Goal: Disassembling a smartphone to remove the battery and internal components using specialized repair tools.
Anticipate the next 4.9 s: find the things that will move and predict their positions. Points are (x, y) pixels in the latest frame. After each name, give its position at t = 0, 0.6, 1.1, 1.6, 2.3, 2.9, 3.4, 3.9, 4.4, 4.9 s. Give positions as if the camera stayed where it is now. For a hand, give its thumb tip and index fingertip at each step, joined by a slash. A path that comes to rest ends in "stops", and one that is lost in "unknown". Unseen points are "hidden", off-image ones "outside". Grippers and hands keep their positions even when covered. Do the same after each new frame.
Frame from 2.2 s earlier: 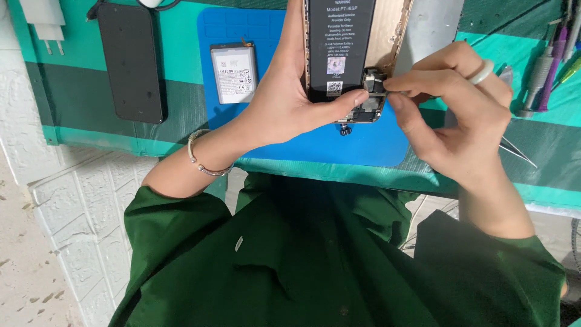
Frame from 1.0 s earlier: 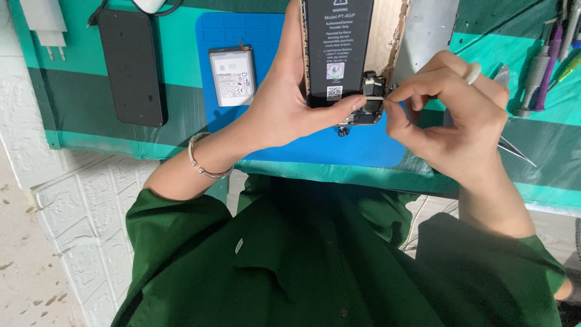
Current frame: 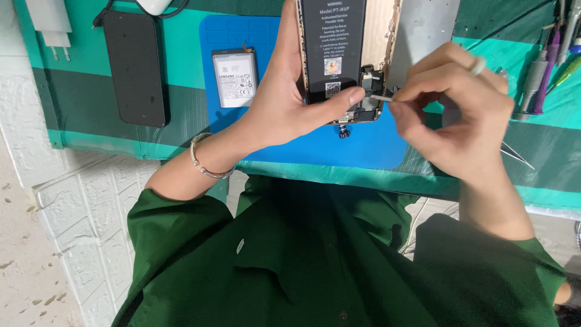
opened gold smartphone with black battery: (349, 15) (354, 16) (344, 12) (350, 13) (349, 15) (349, 19) (341, 19) (326, 22) (325, 22) (322, 15)
small thin metal bracket: (382, 98) (386, 104) (392, 89) (395, 98) (379, 101) hidden hidden hidden hidden (393, 77)
left hand: (359, 90)/outside (354, 83)/outside (355, 83)/outside (355, 82)/outside (354, 83)/outside (361, 89)/(329, 2) (356, 84)/(315, 1) (349, 81)/(301, 8) (352, 83)/(305, 13) (347, 74)/outside
right hand: (392, 95)/(402, 100) (394, 98)/(402, 97) (401, 88)/(415, 93) (399, 89)/(412, 87) (385, 93)/(390, 89) (385, 86)/(385, 89) (378, 85)/(384, 88) (373, 87)/(382, 86) (375, 87)/(381, 91) (399, 80)/(402, 90)

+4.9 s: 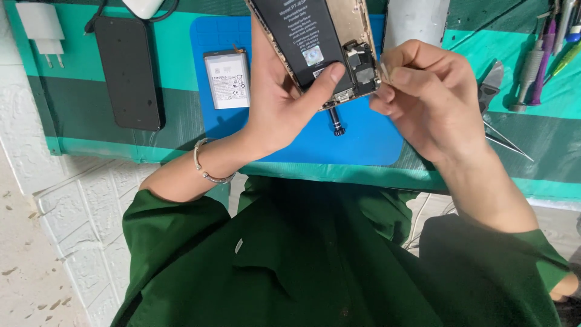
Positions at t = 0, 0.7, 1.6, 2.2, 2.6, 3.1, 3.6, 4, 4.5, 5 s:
opened gold smartphone with black battery: (309, 11) outside outside outside (310, 4) (319, 9) (326, 15) (316, 9) (315, 17) (310, 18)
small thin metal bracket: (384, 72) (394, 48) (393, 80) (380, 74) (371, 69) (378, 78) (369, 72) (366, 75) (362, 77) hidden
left hand: (337, 70)/outside (326, 51)/outside (333, 55)/outside (337, 60)/outside (335, 69)/outside (342, 72)/outside (347, 76)/outside (338, 71)/outside (340, 77)/(293, 3) (348, 78)/(306, 11)
right hand: (390, 75)/(393, 85) (396, 59)/(403, 59) (401, 73)/(398, 62) (382, 81)/(379, 82) (384, 70)/(384, 70) (389, 68)/(391, 71) (374, 68)/(372, 63) (370, 73)/(376, 70) (364, 79)/(370, 75) (360, 79)/(370, 82)

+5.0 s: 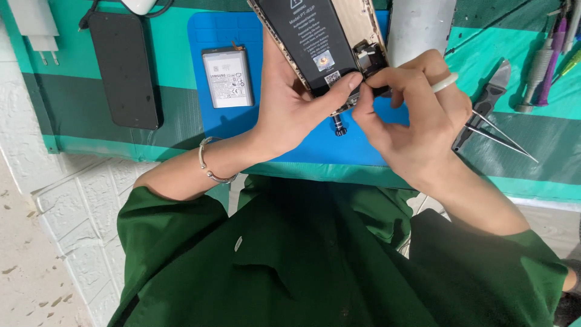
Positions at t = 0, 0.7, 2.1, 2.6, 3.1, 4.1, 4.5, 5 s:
opened gold smartphone with black battery: (314, 16) (307, 39) (291, 46) (290, 44) (287, 40) (295, 52) (294, 66) (309, 44)
small thin metal bracket: hidden hidden (361, 79) (361, 79) (360, 75) (368, 90) (371, 110) hidden
left hand: (352, 79)/(310, 9) (350, 76)/(345, 38) (348, 78)/(338, 44) (343, 71)/(330, 39) (341, 68)/(331, 38) (354, 88)/(358, 66) (355, 108)/(360, 81) (349, 94)/(341, 55)
right hand: (365, 80)/(376, 83) (373, 66)/(386, 73) (360, 80)/(370, 78) (369, 90)/(376, 74) (360, 83)/(366, 76) (369, 103)/(386, 83) (368, 121)/(383, 101) (382, 92)/(387, 89)

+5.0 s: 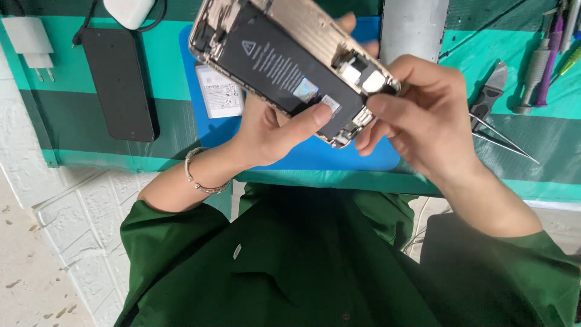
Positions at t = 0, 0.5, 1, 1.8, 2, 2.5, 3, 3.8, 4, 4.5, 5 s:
opened gold smartphone with black battery: (292, 60) (291, 65) (286, 65) (283, 57) (282, 55) (281, 55) (277, 55) (291, 67) (284, 54) (329, 12) (336, 12)
small thin metal bracket: hidden hidden hidden hidden hidden hidden (350, 99) (361, 87) (361, 89) (361, 93) (362, 98)
left hand: (333, 109)/(324, 70) (340, 147)/(351, 123) (334, 141)/(347, 107) (341, 127)/(330, 93) (337, 125)/(296, 140) (341, 123)/(320, 125) (337, 104)/(338, 32) (347, 115)/(352, 55) (341, 96)/(343, 22) (334, 86)/(335, 35) (335, 86)/outside
right hand: (368, 104)/(374, 102) (371, 103)/(368, 97) (370, 108)/(362, 99) (372, 101)/(375, 72) (370, 94)/(366, 93) (370, 92)/(362, 94) (353, 110)/(362, 101) (368, 84)/(375, 90) (387, 82)/(395, 87) (410, 81)/(411, 74) (380, 91)/(375, 96)

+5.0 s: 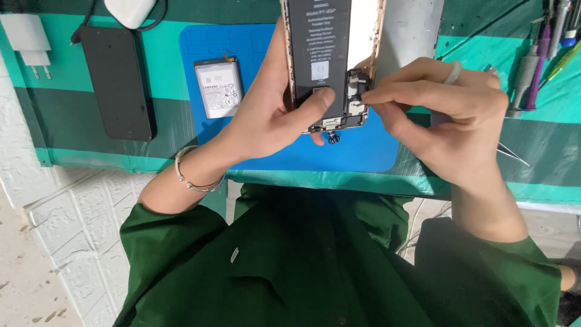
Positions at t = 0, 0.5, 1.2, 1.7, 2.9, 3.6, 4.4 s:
opened gold smartphone with black battery: (333, 20) (339, 29) (345, 47) (333, 40) (339, 49) (338, 40) (312, 17)
left hand: (332, 91)/(310, 6) (337, 101)/(317, 18) (352, 124)/(330, 34) (347, 118)/(306, 24) (338, 113)/(320, 43) (336, 115)/(320, 44) (331, 84)/outside
right hand: (375, 96)/(369, 100) (368, 102)/(361, 102) (363, 115)/(357, 106) (363, 109)/(388, 88) (359, 105)/(369, 88) (355, 109)/(378, 101) (375, 69)/(363, 70)

